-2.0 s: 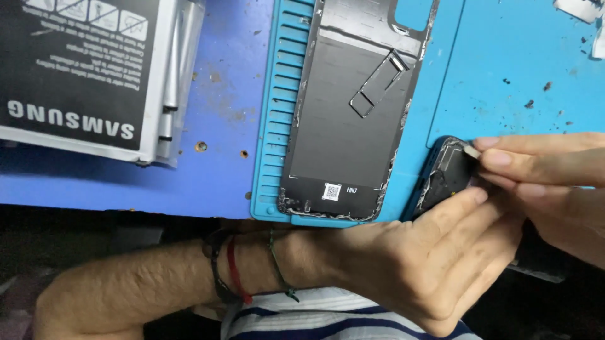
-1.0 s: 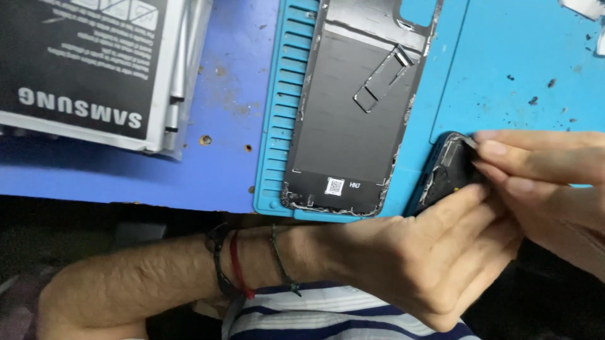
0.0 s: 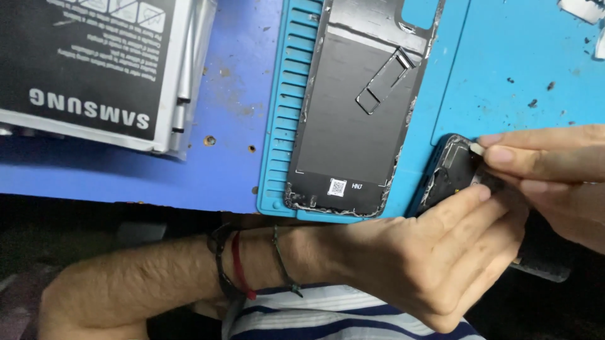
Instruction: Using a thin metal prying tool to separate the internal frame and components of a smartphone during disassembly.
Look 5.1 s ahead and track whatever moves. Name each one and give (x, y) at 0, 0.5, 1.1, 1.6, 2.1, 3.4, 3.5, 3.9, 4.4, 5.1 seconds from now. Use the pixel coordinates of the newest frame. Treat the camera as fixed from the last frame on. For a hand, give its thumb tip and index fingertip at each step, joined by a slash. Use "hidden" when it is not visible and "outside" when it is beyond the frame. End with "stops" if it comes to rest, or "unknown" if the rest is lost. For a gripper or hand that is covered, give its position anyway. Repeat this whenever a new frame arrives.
thin metal prying tool: (479, 150) (477, 149) (482, 150) (474, 149) (475, 149) (468, 145) (474, 148) (465, 144) (469, 147) (467, 143)
right hand: (516, 186)/(487, 151) (522, 187)/(491, 153) (523, 186)/(494, 154) (516, 180)/(487, 152) (520, 181)/(486, 152) (508, 154)/(473, 131) (511, 156)/(475, 128) (511, 164)/(479, 146) (516, 178)/(483, 150) (521, 170)/(480, 143)

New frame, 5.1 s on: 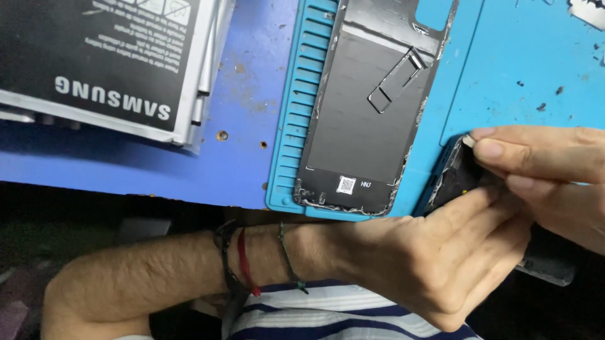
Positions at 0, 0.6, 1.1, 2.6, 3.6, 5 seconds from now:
opened black smartphone with exposed battery: (500, 210) (496, 208) (494, 208) (499, 211) (512, 218) (524, 214)
thin metal prying tool: (471, 143) (472, 144) (470, 145) (470, 143) (492, 112) (558, 116)
left hand: (512, 251)/(515, 214) (508, 255)/(520, 217) (511, 249)/(512, 213) (512, 250)/(519, 216) (514, 274)/(525, 226) outside
right hand: (524, 171)/(484, 143) (517, 180)/(484, 147) (515, 184)/(480, 147) (508, 178)/(476, 145) (455, 124)/(459, 127) (515, 148)/(552, 104)

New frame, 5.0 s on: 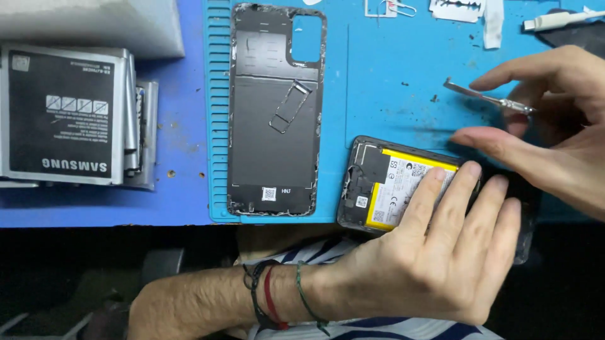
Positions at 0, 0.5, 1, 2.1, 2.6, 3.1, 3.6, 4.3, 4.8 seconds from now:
opened black smartphone with exposed battery: (439, 198) (434, 245) (404, 249) (388, 239) (383, 239) stops
thin metal prying tool: (492, 99) hidden hidden (479, 191) (475, 186) (479, 184) (474, 180) (486, 183) (478, 179)
left hand: (519, 233)/(517, 204) (457, 281)/(494, 302) (430, 246)/(429, 239) (399, 243)/(387, 264) (400, 241)/(383, 261) (402, 242)/(384, 260) (394, 242)/(382, 260) stops

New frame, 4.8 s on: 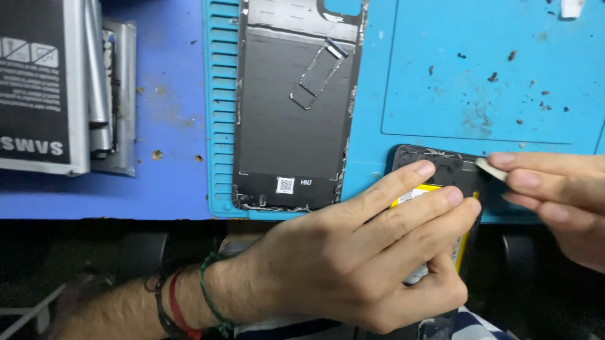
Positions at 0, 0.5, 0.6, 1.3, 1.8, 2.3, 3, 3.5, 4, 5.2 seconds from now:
thin metal prying tool: (494, 171) (474, 165) (487, 168) (477, 166) (466, 162) (466, 163) (477, 165) (481, 170) (482, 168) (455, 162)
left hand: (442, 248)/(420, 268) (439, 245)/(415, 267) (439, 247)/(418, 268) (438, 245)/(418, 263) (438, 249)/(421, 264) (438, 246)/(421, 261) (435, 245)/(417, 264) (438, 245)/(420, 264) (437, 247)/(425, 255) (438, 247)/(417, 264)
right hand: (541, 208)/(513, 175) (532, 199)/(495, 166) (541, 197)/(503, 166) (534, 190)/(496, 164) (529, 189)/(488, 157) (535, 185)/(499, 161) (534, 193)/(498, 163) (532, 204)/(498, 166) (532, 200)/(496, 163) (512, 200)/(482, 165)

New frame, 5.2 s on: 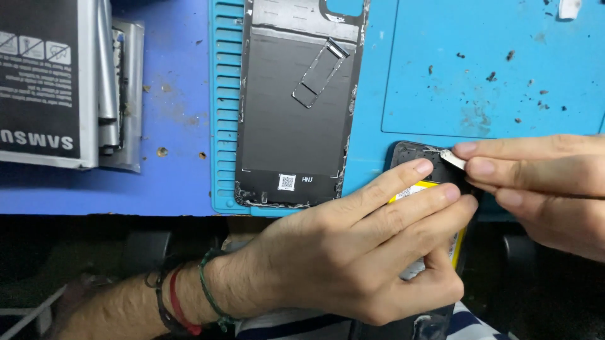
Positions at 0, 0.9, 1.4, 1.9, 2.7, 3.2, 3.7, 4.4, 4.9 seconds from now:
thin metal prying tool: (457, 161) (479, 162) (477, 165) (465, 161) (472, 162) (467, 160) (467, 160) (460, 159) (459, 155)
left hand: (440, 242)/(419, 260) (438, 240)/(419, 261) (435, 235)/(421, 259) (434, 232)/(418, 259) (435, 234)/(419, 262) (439, 233)/(422, 260) stops
right hand: (513, 198)/(483, 164) (526, 189)/(493, 164) (525, 186)/(493, 163) (518, 185)/(486, 164) (525, 203)/(488, 163) (524, 203)/(483, 161) (520, 200)/(483, 158) (519, 199)/(485, 165) (510, 198)/(475, 162)

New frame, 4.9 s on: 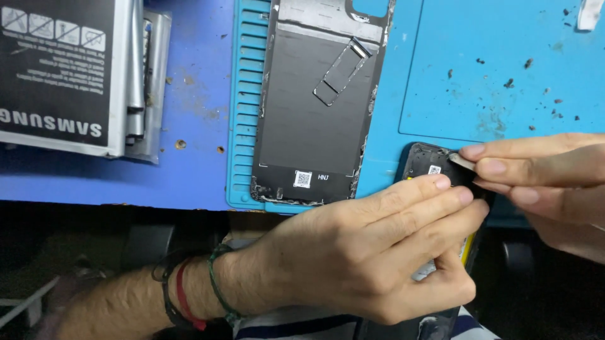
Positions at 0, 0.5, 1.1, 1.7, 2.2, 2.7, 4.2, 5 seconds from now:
thin metal prying tool: (465, 162) (461, 160) (459, 162) (450, 161) (446, 158) (448, 157) (451, 156) (457, 159)
right hand: (514, 207)/(481, 170) (510, 207)/(478, 167) (515, 209)/(480, 167) (506, 205)/(468, 166) (501, 203)/(481, 180) (511, 220)/(498, 185) (502, 202)/(486, 175) (504, 194)/(497, 174)

